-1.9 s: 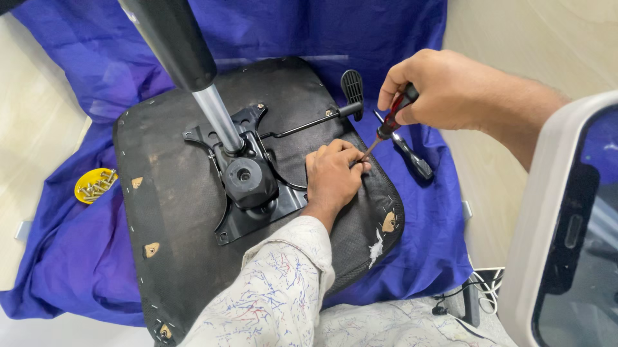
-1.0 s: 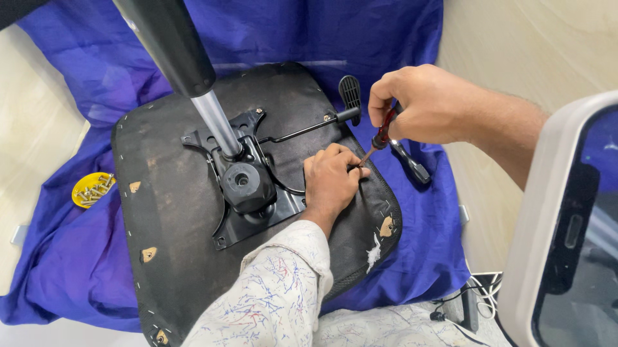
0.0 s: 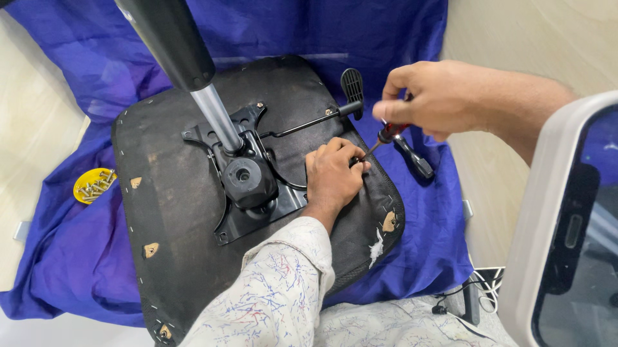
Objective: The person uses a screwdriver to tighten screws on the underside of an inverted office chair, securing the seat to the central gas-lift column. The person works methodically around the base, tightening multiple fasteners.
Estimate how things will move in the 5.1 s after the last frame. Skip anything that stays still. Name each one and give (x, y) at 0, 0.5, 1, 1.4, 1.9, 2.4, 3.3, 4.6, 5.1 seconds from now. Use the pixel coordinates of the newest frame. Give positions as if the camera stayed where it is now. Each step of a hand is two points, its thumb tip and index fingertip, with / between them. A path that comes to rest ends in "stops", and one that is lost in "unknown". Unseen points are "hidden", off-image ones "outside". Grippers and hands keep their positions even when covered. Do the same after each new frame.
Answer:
right hand: (383, 114)/(396, 111) (387, 127)/(382, 114) (385, 122)/(380, 107) (382, 99)/(403, 107) (387, 125)/(379, 110) (393, 117)/(384, 107) (415, 120)/(391, 103) (399, 107)/(401, 82) (407, 99)/(404, 87)

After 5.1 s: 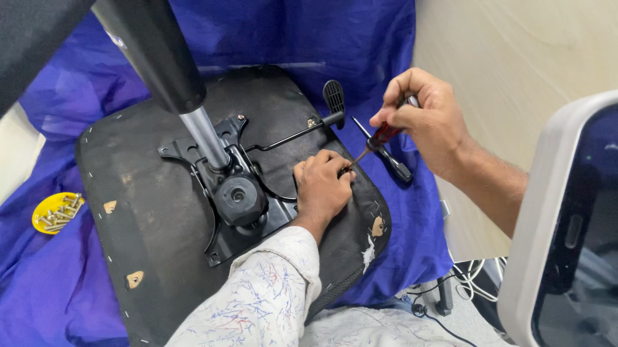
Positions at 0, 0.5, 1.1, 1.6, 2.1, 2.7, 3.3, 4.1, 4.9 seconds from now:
red and black screwdriver: (380, 136) (382, 129) (379, 137) (384, 142) (399, 127) (385, 202) (272, 292) (138, 279) (239, 266)
small metal screw: (348, 170) (348, 169) (351, 171) (353, 167) (341, 157) (305, 188) hidden hidden hidden
left hand: (353, 173)/(350, 169) (353, 172)/(349, 167) (354, 173)/(350, 169) (352, 169)/(353, 163) (344, 160)/(341, 156) (307, 196)/(311, 176) (168, 290)/(174, 288) (62, 199)/(75, 208) (85, 216)/(83, 206)
right hand: (392, 111)/(388, 100) (393, 113)/(383, 102) (377, 129)/(373, 117) (403, 144)/(381, 141) (422, 127)/(420, 107) (419, 218)/(402, 199) (270, 314)/(300, 315) (129, 295)/(158, 307) (231, 282)/(264, 302)

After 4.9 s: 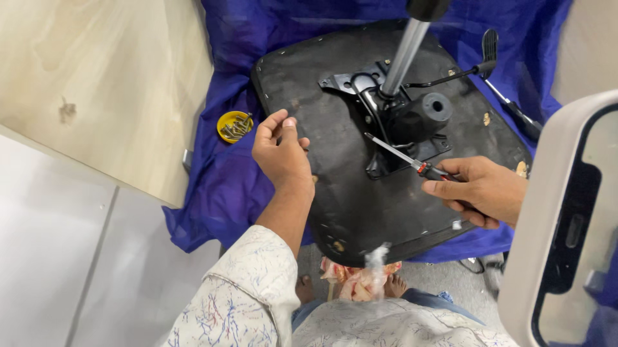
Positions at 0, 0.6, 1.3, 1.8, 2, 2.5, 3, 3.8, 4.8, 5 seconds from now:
red and black screwdriver: (430, 172) (558, 152) (503, 39) (493, 36) (497, 35) (498, 32) (488, 35) (494, 32) (488, 32) (486, 31)
left hand: (292, 123)/(289, 115) (481, 138)/(481, 131) (456, 75)/(443, 75) (446, 63)/(438, 56) (448, 67)/(439, 60) (456, 64)/(446, 59) (455, 68)/(444, 59) (455, 69)/(448, 66) (451, 68)/(442, 63) (450, 66)/(441, 60)
right hand: (421, 184)/(452, 202) (559, 168)/(552, 164) (520, 45)/(509, 30) (512, 34)/(496, 28) (513, 33)/(498, 26) (510, 35)/(498, 24) (505, 30)/(490, 23) (508, 27)/(495, 25) (502, 44)/(508, 19) (502, 39)/(498, 22)

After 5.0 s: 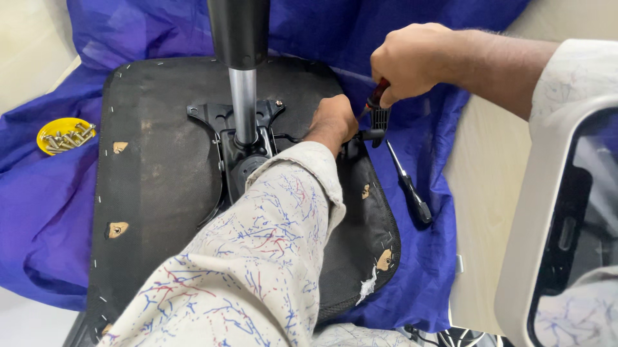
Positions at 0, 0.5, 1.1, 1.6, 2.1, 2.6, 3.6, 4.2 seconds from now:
red and black screwdriver: (377, 95) (374, 87) (385, 85) (388, 98) (385, 91) (380, 96) (384, 97) (389, 100)
right hand: (389, 107)/(391, 88) (373, 86)/(408, 75) (386, 74)/(411, 74) (395, 84)/(401, 81) (382, 71)/(387, 68) (383, 77)/(385, 79) (379, 73)/(408, 87) (388, 64)/(398, 63)

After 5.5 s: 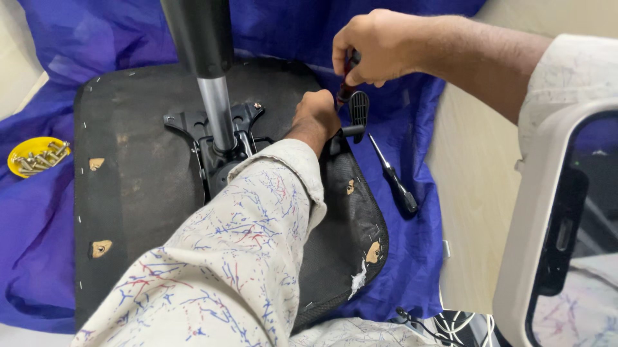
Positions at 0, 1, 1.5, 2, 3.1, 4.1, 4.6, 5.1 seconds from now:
left hand: (329, 119)/(329, 109) (338, 120)/(330, 113) (333, 116)/(333, 112) (332, 122)/(331, 116) (329, 123)/(330, 115) (337, 115)/(336, 116) stops
right hand: (351, 82)/(346, 72) (366, 68)/(358, 67) (349, 62)/(349, 61) (361, 84)/(347, 80) (344, 73)/(364, 73) (336, 80)/(336, 77) (344, 61)/(360, 60) (364, 68)/(376, 68)

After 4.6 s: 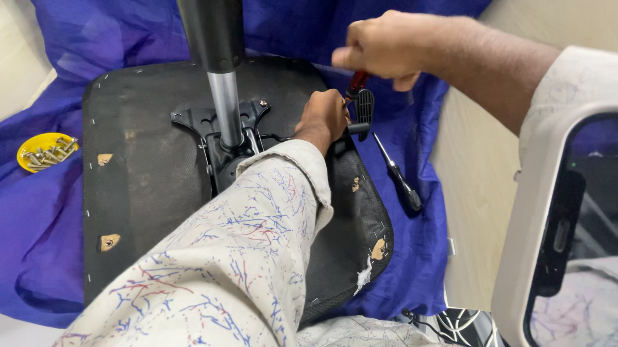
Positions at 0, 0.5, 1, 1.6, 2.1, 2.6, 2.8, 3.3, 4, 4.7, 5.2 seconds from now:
red and black screwdriver: (356, 83) (368, 85) (365, 93) (361, 92) (365, 93) (367, 85) (368, 84) (366, 78) (372, 85) stops
left hand: (343, 114)/(344, 119) (348, 123)/(346, 115) (349, 126)/(348, 118) (350, 121)/(347, 122) (348, 119)/(345, 116) (340, 127)/(343, 130) (347, 124)/(344, 122) (352, 123)/(350, 119) stops
right hand: (354, 60)/(371, 59) (374, 68)/(387, 67) (356, 94)/(355, 80) (352, 84)/(364, 72) (363, 86)/(363, 80) (376, 93)/(364, 88) (369, 89)/(359, 73) (382, 72)/(360, 68) (388, 83)/(367, 80) (364, 60)/(367, 66) (377, 89)/(361, 95)

